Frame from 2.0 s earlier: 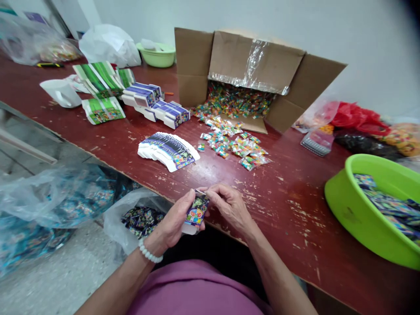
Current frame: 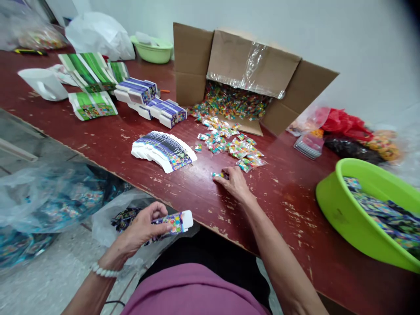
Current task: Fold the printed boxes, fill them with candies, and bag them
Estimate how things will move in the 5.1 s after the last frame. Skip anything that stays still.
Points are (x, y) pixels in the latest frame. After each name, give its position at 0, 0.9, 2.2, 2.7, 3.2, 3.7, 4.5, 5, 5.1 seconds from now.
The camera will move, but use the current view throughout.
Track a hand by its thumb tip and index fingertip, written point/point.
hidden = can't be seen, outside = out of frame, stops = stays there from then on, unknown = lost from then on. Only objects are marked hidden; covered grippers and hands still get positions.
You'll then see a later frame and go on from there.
purple printed candy box: (171, 224) (174, 225) (193, 228) (195, 228) (199, 231) stops
small clear candy packet: (219, 176) (210, 196) (210, 212) (212, 212) (216, 214) (217, 215) hidden hidden hidden
left hand: (175, 225)/(166, 217) (181, 224)/(182, 210) (200, 232)/(204, 216) (202, 231)/(205, 215) (208, 235)/(210, 219) (208, 236)/(210, 221) (213, 235)/(216, 223) (205, 211)/(209, 211) (206, 213)/(210, 208)
right hand: (218, 177)/(222, 174) (217, 199)/(216, 187) (218, 206)/(219, 198) (219, 205)/(221, 198) (224, 206)/(225, 200) (224, 207)/(225, 201) (214, 216)/(210, 212) (215, 209)/(213, 203) (208, 214)/(208, 205)

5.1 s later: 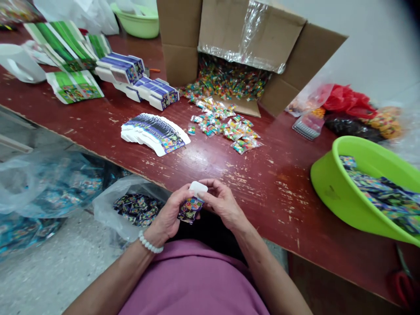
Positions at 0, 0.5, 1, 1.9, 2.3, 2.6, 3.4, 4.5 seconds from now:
purple printed candy box: (190, 208) (189, 206) (180, 204) hidden hidden hidden hidden hidden
purple printed candy box: (172, 142) (172, 142) (172, 142) (172, 142) (170, 143) (169, 180) (176, 195) (181, 199)
left hand: (196, 191)/(201, 187) (189, 179)/(204, 183) (184, 181)/(192, 177) (127, 199)/(123, 190) (140, 194)/(141, 185) (138, 177)/(155, 179) (188, 190)/(190, 195) (181, 181)/(188, 184)
right hand: (197, 191)/(199, 185) (195, 193)/(194, 195) (181, 203)/(181, 192) (175, 152)/(183, 139) (174, 143)/(186, 139) (183, 161)/(187, 161) unknown

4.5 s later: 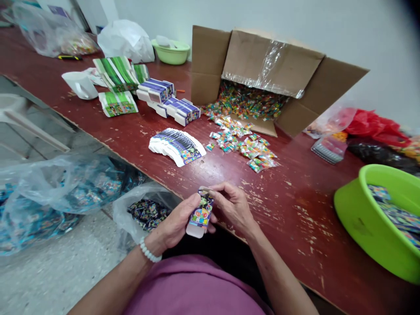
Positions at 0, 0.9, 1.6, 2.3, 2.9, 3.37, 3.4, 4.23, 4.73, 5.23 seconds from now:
purple printed candy box: (201, 212) (195, 209) (174, 195) (200, 202) (200, 211) (199, 215) (198, 215) (193, 214) hidden hidden
small clear candy packet: (210, 146) (210, 146) (211, 164) (212, 193) hidden hidden hidden hidden hidden hidden
left hand: (203, 195)/(207, 198) (195, 191)/(204, 192) (179, 191)/(174, 179) (201, 209)/(198, 191) (205, 199)/(210, 197) (205, 195)/(207, 195) (204, 194)/(208, 195) (199, 190)/(210, 191) (156, 192)/(155, 185) (160, 184)/(156, 174)
right hand: (211, 192)/(209, 194) (204, 194)/(201, 199) (215, 156)/(211, 155) (216, 185)/(215, 184) (213, 191)/(208, 190) (205, 199)/(202, 192) (205, 198)/(202, 193) (203, 205)/(198, 207) (196, 154)/(205, 148) (202, 152)/(205, 154)

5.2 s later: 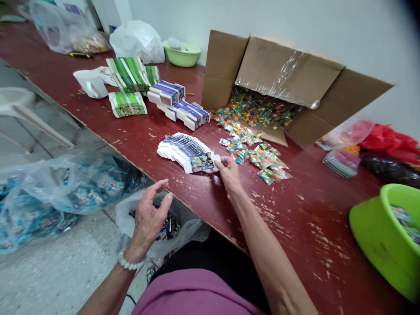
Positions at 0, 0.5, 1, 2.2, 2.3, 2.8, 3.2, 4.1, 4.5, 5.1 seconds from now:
purple printed candy box: (203, 164) (217, 238) (217, 224) (213, 229) (214, 228) (213, 228) (208, 227) (195, 204) (206, 217) (214, 228)
small clear candy packet: hidden hidden hidden hidden hidden hidden hidden (236, 168) (223, 202) hidden
left hand: (170, 193)/(166, 182) (223, 243)/(235, 238) (232, 226)/(227, 225) (216, 204)/(223, 206) (216, 202)/(222, 200) (215, 199)/(226, 204) (209, 198)/(221, 203) (197, 198)/(191, 188) (208, 222)/(201, 204) (221, 231)/(218, 215)
right hand: (214, 160)/(217, 162) (226, 206)/(222, 204) (226, 214)/(224, 216) (227, 207)/(224, 214) (227, 210)/(224, 214) (223, 209)/(220, 214) (219, 211)/(213, 217) (236, 169)/(232, 165) (230, 193)/(230, 191) (227, 208)/(221, 207)

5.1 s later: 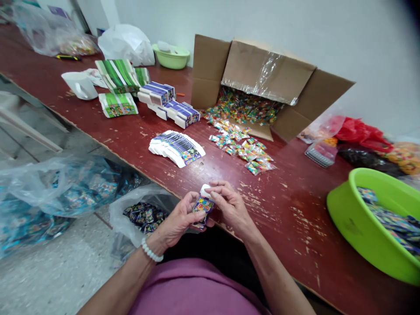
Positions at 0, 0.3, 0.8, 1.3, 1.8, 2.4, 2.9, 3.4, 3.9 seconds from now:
purple printed candy box: (201, 211) (204, 213) (200, 219) (200, 216) (199, 219) (166, 204) hidden hidden hidden
purple printed candy box: (190, 156) (190, 156) (190, 156) (190, 156) (190, 156) (190, 156) (189, 156) (206, 220) (227, 225)
left hand: (208, 214)/(206, 201) (208, 207)/(212, 202) (202, 195)/(212, 207) (202, 195)/(211, 210) (201, 195)/(209, 210) (167, 195)/(169, 196) (160, 192)/(159, 188) (204, 210)/(217, 216) (231, 219)/(228, 224)
right hand: (212, 193)/(208, 193) (211, 196)/(211, 188) (208, 202)/(204, 203) (205, 205)/(206, 204) (204, 204)/(205, 208) (202, 162)/(204, 156) (199, 154)/(204, 153) (212, 190)/(210, 189) (236, 206)/(229, 189)

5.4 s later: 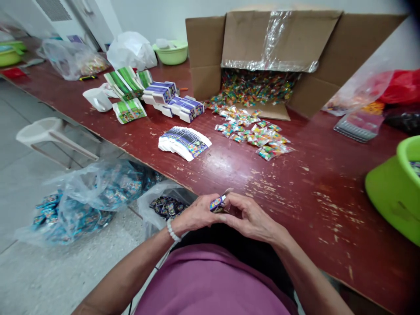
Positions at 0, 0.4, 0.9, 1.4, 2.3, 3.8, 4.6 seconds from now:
purple printed candy box: (219, 204) (216, 197) (219, 202) (218, 210) (219, 206) (211, 190) (226, 208)
small clear candy packet: hidden hidden hidden hidden hidden (263, 168) (238, 188)
left hand: (228, 218)/(223, 212) (231, 205)/(226, 209) (222, 204)/(215, 183) (220, 201)/(215, 190) (218, 183)/(230, 198) (209, 197)/(212, 192) (229, 220)/(234, 204)
right hand: (220, 217)/(219, 217) (225, 195)/(224, 201) (226, 193)/(228, 183) (223, 192)/(223, 191) (226, 188)/(224, 191) (269, 164)/(267, 162) (243, 181)/(246, 186)

